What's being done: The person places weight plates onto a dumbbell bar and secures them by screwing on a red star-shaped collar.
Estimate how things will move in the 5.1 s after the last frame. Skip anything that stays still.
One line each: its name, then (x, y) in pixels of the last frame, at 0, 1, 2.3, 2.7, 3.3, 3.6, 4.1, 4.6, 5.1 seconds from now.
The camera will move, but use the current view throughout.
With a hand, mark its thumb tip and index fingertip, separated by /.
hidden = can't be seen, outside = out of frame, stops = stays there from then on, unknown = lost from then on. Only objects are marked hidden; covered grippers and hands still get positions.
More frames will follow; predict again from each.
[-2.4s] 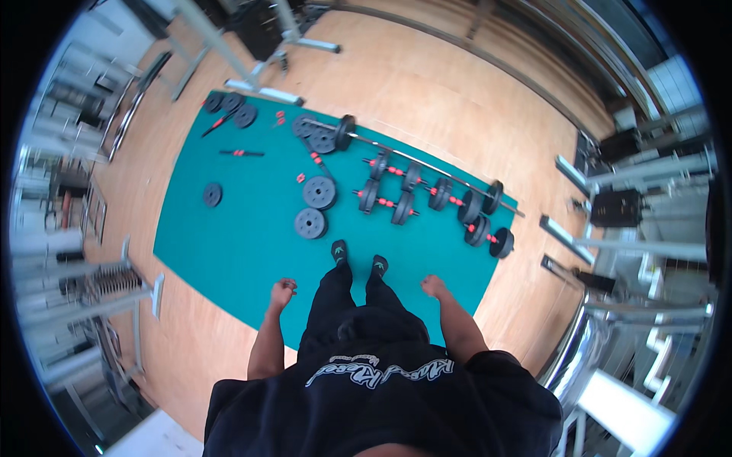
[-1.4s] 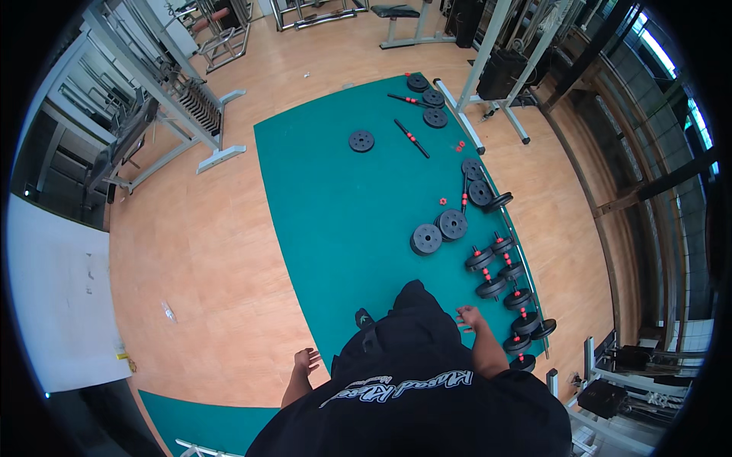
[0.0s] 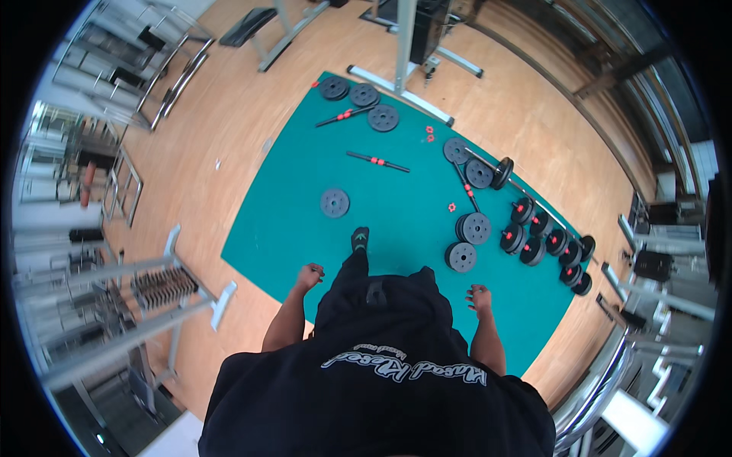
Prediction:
left hand: (320, 270)/(322, 269) (282, 233)/(285, 234) (296, 180)/(291, 188) (269, 129)/(264, 131) (257, 80)/(256, 84) (268, 85)/(273, 85) (314, 92)/(318, 88) (329, 102)/(341, 90) (322, 107)/(332, 99)
right hand: (473, 285)/(471, 286) (433, 297)/(432, 297) (436, 151)/(435, 154) (404, 150)/(405, 155) (365, 143)/(367, 148) (354, 117)/(355, 120) (328, 114)/(336, 110) (355, 106)/(361, 92) (354, 95)/(369, 90)

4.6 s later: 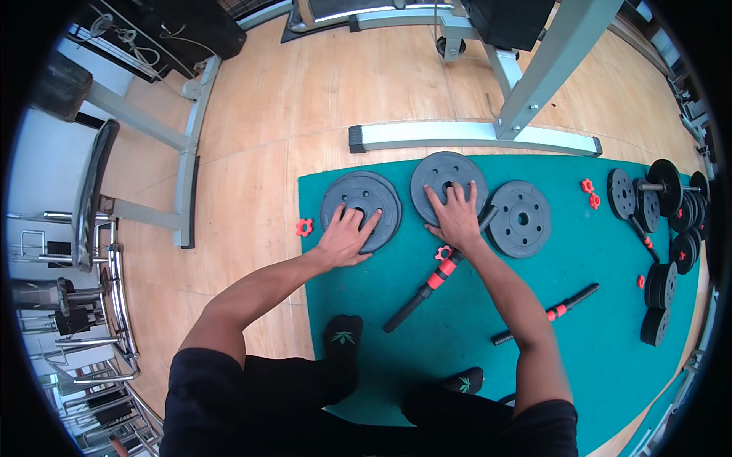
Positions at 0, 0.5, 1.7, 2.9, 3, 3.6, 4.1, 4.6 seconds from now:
black dumbbell bar with red grip: (441, 273) (441, 273) (441, 273) (471, 268) (486, 260) (466, 269) (431, 242) (394, 217)
large grey weight plate: (392, 206) (392, 206) (392, 206) (372, 215) (371, 218) (378, 240) (383, 244) (383, 260)
medium grey weight plate: (357, 213) (393, 285) (467, 309) stops
medium grey weight plate: (448, 187) (456, 198) (565, 279) stops
left hand: (370, 256)/(379, 212) (394, 317)/(395, 266) (435, 324)/(458, 311) (386, 236)/(382, 191) (381, 220)/(376, 190) (381, 216)/(380, 217) (387, 221)/(373, 238) (368, 249)/(369, 256)
right hand: (432, 227)/(429, 188) (449, 218)/(468, 179) (542, 282)/(564, 267) (453, 279)/(462, 261) (465, 269)/(476, 253) (444, 272)/(457, 256) (415, 246)/(414, 238) (417, 241)/(410, 227)

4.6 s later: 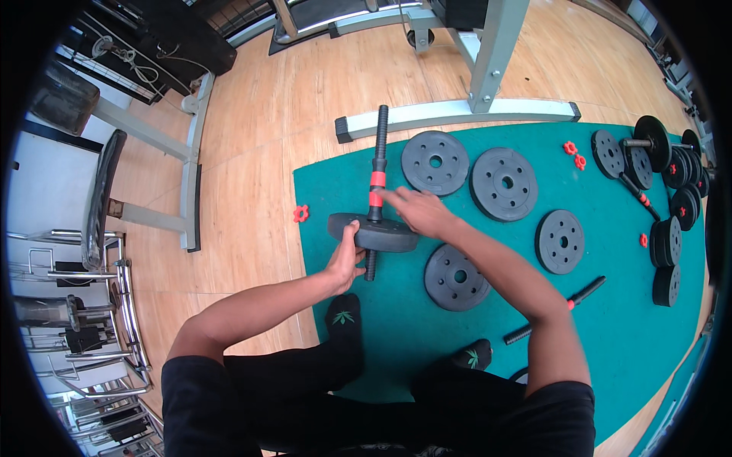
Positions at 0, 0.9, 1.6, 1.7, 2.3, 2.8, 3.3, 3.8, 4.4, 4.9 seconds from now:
black dumbbell bar with red grip: (377, 190) (341, 210) (349, 238) (349, 235) (378, 219) (371, 221) (369, 220) (338, 227) (381, 204) (343, 225)
large grey weight plate: (373, 233) (385, 220) (368, 230) (366, 229) (355, 230) (350, 231) (349, 232) (361, 218) (358, 217) (368, 219)
medium grey weight plate: (459, 276) (459, 276) (459, 276) (459, 276) (459, 276) (459, 276) (459, 276) (462, 275) (460, 224) (412, 198)
red star-shaped collar: (434, 222) (434, 222) (434, 222) (434, 222) (434, 222) (431, 224) (491, 228) (502, 240) stops
left hand: (355, 219)/(361, 234) (348, 221)/(342, 216) (355, 249)/(347, 249) (356, 246)/(351, 242) (358, 244)/(363, 221) (351, 248)/(356, 227) (349, 249)/(354, 230) (354, 232)/(355, 224) (360, 232)/(360, 217) (355, 230)/(355, 224)
right hand: (403, 211)/(395, 199) (397, 241)/(397, 218) (386, 241)/(386, 222) (384, 241)/(384, 221) (421, 248)/(418, 231) (431, 250)/(424, 235) (493, 242)/(484, 232) (446, 314)/(437, 278) (457, 220)/(452, 206) (416, 204)/(418, 175)

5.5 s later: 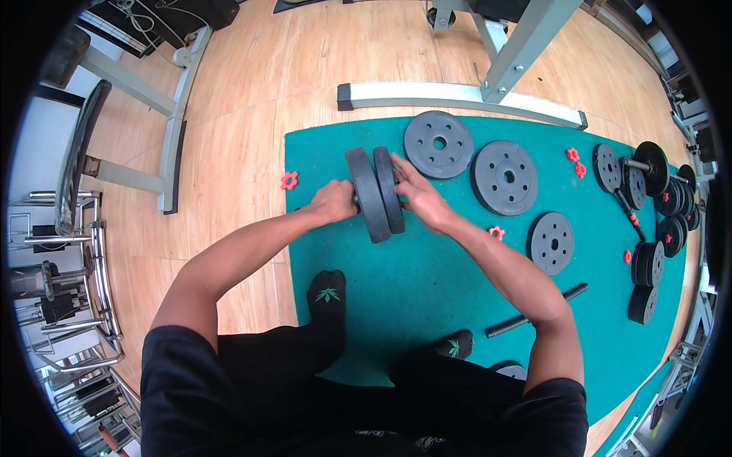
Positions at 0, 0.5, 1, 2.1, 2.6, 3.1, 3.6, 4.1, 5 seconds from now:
black dumbbell bar with red grip: (343, 201) (344, 203) (348, 204) (420, 201) (420, 200) (419, 199) (341, 205) stops
large grey weight plate: (367, 195) (371, 195) (388, 201) (385, 215) (385, 216) (386, 214) (382, 203) stops
medium grey weight plate: (389, 190) (392, 189) (407, 200) (405, 217) (405, 217) (406, 214) (402, 201) stops
red star-shaped collar: (495, 234) (495, 234) (495, 234) (495, 234) (476, 223) (439, 199) (439, 201) (444, 206) (439, 202)
left hand: (355, 206)/(349, 201) (355, 213)/(342, 211) (362, 212)/(358, 204) (397, 213)/(409, 193) (400, 209)/(411, 191) (402, 205)/(412, 190) (348, 205)/(337, 198) (330, 211)/(332, 200) (344, 213)/(339, 203)
right hand: (397, 180)/(390, 155) (406, 201)/(397, 166) (415, 216)/(416, 178) (433, 213)/(437, 186) (470, 231)/(472, 214) (438, 196)/(435, 186) (445, 207)/(438, 190) (444, 202)/(438, 200) (439, 204)/(434, 192)

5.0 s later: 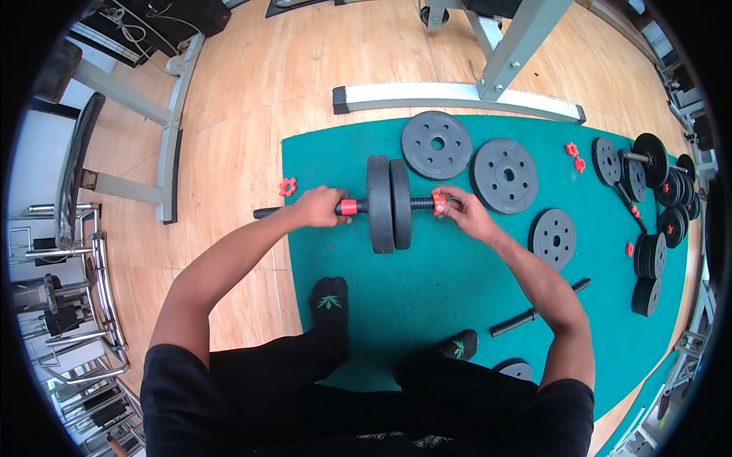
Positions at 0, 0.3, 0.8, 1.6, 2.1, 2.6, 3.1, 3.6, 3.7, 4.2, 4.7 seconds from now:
left hand: (344, 218)/(339, 208) (344, 217)/(340, 210) (342, 215)/(340, 207) (347, 219)/(344, 209) (348, 219)/(344, 212) (345, 213)/(344, 205) (356, 208)/(355, 194) (355, 208)/(348, 205) (355, 210)/(349, 206) (355, 212)/(348, 208) (351, 218)/(345, 210)

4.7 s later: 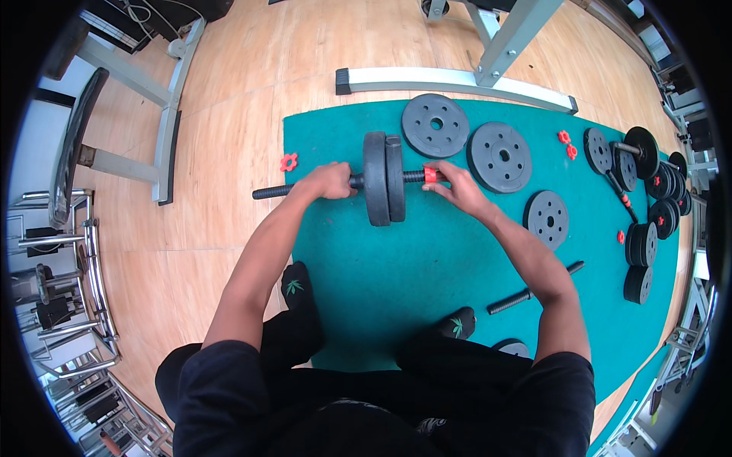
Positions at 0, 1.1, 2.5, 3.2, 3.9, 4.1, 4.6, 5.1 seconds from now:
left hand: (353, 193)/(346, 186) (355, 190)/(352, 175) (353, 194)/(348, 188) (352, 184)/(350, 175) (354, 192)/(350, 183) (352, 192)/(347, 186) (359, 186)/(358, 172) (357, 187)/(351, 175)
right hand: (430, 182)/(431, 171) (430, 185)/(431, 168) (433, 180)/(425, 168) (432, 159)/(433, 185) (423, 160)/(430, 181) (425, 185)/(427, 162) (422, 170)/(423, 182) (426, 158)/(430, 191)

